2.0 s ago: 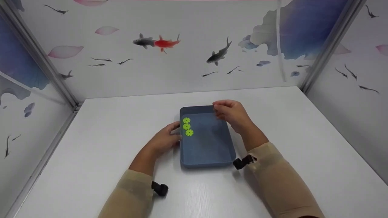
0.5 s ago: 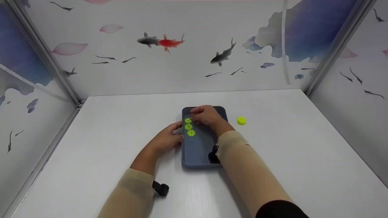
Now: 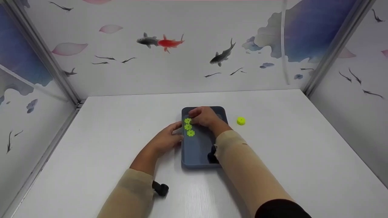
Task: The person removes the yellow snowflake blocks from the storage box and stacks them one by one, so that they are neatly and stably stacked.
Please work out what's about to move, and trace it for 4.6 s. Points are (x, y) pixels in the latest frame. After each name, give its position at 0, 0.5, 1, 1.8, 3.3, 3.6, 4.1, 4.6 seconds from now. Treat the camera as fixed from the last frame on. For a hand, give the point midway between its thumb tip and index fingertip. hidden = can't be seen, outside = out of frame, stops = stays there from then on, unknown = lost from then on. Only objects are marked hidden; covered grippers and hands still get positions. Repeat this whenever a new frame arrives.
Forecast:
yellow snowflake block: (188, 121) (187, 121) (188, 121) (189, 121) (190, 116) (190, 113) (200, 104) (221, 105)
right hand: (193, 119) (193, 120) (192, 120) (192, 119) (195, 115) (195, 111) (206, 103) (225, 103)

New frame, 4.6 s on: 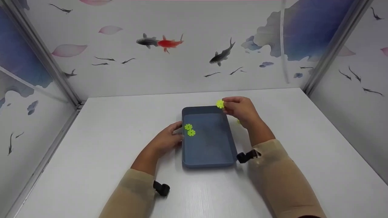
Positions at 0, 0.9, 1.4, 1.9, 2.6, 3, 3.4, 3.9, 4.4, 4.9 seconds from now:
yellow snowflake block: (221, 104) (242, 112) (243, 117) (243, 118) stops
right hand: (226, 102) (247, 110) (249, 115) (248, 116) (248, 116) (249, 115) (247, 110) (226, 109) (207, 107) (195, 106)

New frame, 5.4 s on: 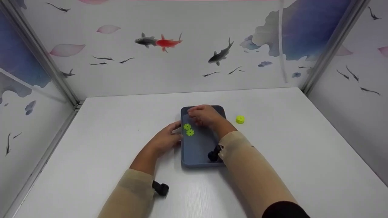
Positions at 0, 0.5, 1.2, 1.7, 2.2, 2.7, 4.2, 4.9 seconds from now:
yellow snowflake block: (187, 127) (187, 127) (187, 126) (187, 125) (188, 124) (190, 120) (228, 103) (241, 110)
right hand: (191, 114) (192, 122) (192, 124) (191, 124) (192, 124) (194, 118) (232, 102) (247, 108)

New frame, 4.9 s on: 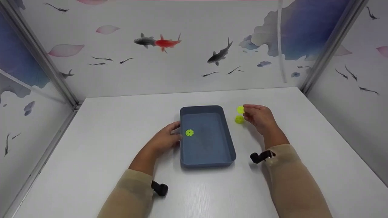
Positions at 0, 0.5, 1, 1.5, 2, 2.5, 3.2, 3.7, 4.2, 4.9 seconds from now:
yellow snowflake block: (241, 110) (241, 115) (241, 117) stops
right hand: (246, 108) (247, 113) (246, 114) (246, 114) (246, 111) (235, 107) (212, 105) (193, 108) (190, 119) (193, 131)

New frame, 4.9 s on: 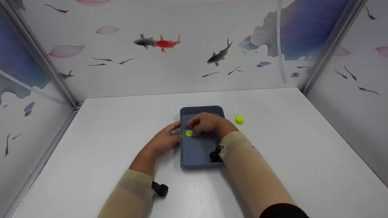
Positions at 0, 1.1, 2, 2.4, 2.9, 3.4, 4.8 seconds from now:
yellow snowflake block: (189, 133) (188, 133) (188, 130) (188, 127) (193, 110) (222, 106) (241, 118)
right hand: (193, 132) (193, 134) (192, 129) (192, 123) (198, 108) (227, 104) (247, 114)

